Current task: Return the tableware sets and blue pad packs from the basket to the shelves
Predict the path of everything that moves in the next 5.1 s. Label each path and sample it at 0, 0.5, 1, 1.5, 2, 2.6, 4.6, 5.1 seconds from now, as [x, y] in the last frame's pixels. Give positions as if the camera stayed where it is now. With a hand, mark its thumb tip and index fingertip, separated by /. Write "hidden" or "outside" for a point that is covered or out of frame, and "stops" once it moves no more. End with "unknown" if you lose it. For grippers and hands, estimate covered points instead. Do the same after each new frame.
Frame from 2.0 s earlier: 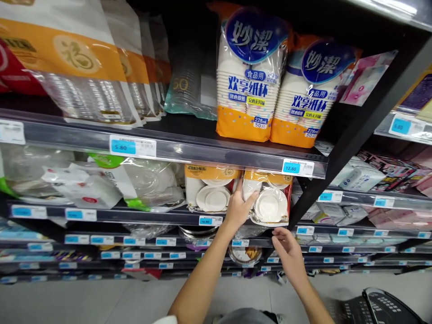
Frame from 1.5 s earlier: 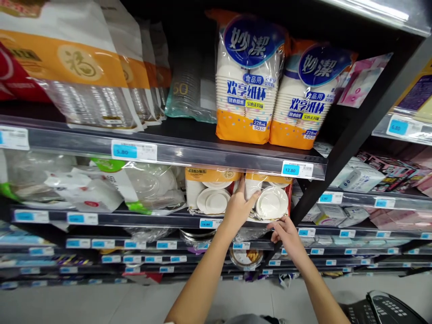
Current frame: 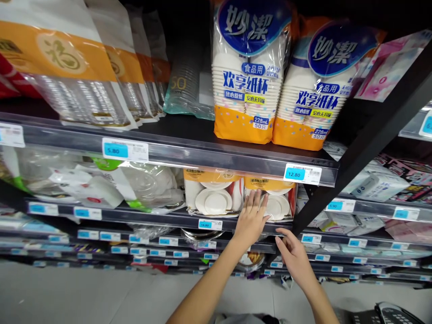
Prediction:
left hand: [268, 215]/[267, 195] [267, 211]/[268, 192] [248, 223]/[254, 217] [246, 231]/[249, 219] [248, 231]/[250, 220] [246, 234]/[249, 218] unknown
right hand: [276, 237]/[274, 232] [273, 246]/[270, 242] [277, 259]/[275, 255] [261, 238]/[260, 224] [254, 231]/[254, 216] [253, 236]/[255, 217] outside outside

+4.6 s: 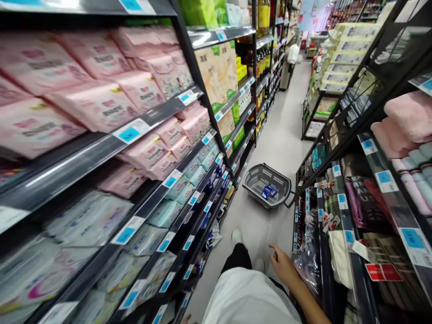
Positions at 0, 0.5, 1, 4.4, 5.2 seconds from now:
blue pad pack: [271, 191] [271, 191] [271, 191] [212, 219] [224, 203]
right hand: [270, 254]/[268, 246] [277, 216]/[276, 214] [281, 197]/[282, 205] [215, 216]/[213, 201] [234, 198]/[229, 191]

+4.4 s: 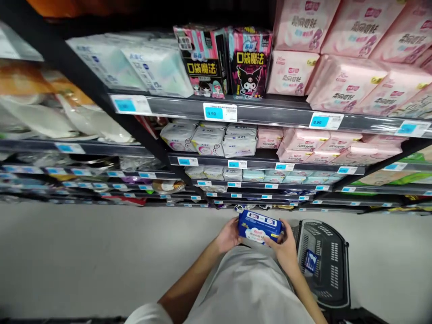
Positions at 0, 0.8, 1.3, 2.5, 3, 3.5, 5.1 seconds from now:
blue pad pack: [260, 228] [278, 229] [274, 240] [264, 189] [266, 189] [268, 189] [273, 192]
right hand: [266, 236]/[278, 220] [290, 244]/[294, 232] [286, 252]/[290, 244] [271, 219]/[273, 214] [270, 229]/[270, 225] [273, 247]/[271, 242] [276, 204]/[280, 199]

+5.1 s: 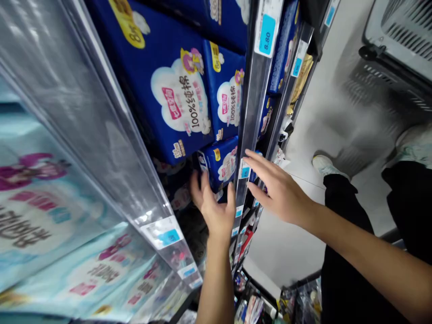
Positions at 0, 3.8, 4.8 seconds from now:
blue pad pack: [221, 164] [222, 154] [222, 154]
blue pad pack: hidden [360, 260] [219, 205]
right hand: [251, 180]/[239, 159] [373, 226]/[376, 211] [311, 263]/[306, 251]

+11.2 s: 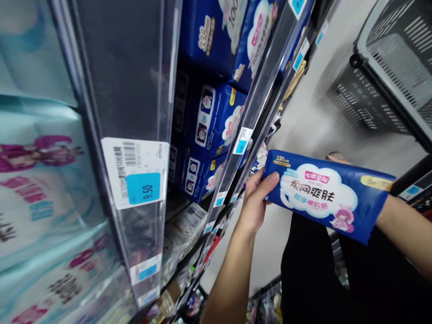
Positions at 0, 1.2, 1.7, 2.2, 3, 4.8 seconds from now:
blue pad pack: [324, 193] [272, 176] [248, 159] [225, 175] [168, 112] [173, 109]
right hand: [323, 160]/[307, 173] [289, 182]/[287, 168] [265, 174]/[268, 153] [244, 187]/[248, 153] [294, 206]/[288, 193] [297, 217]/[288, 209]

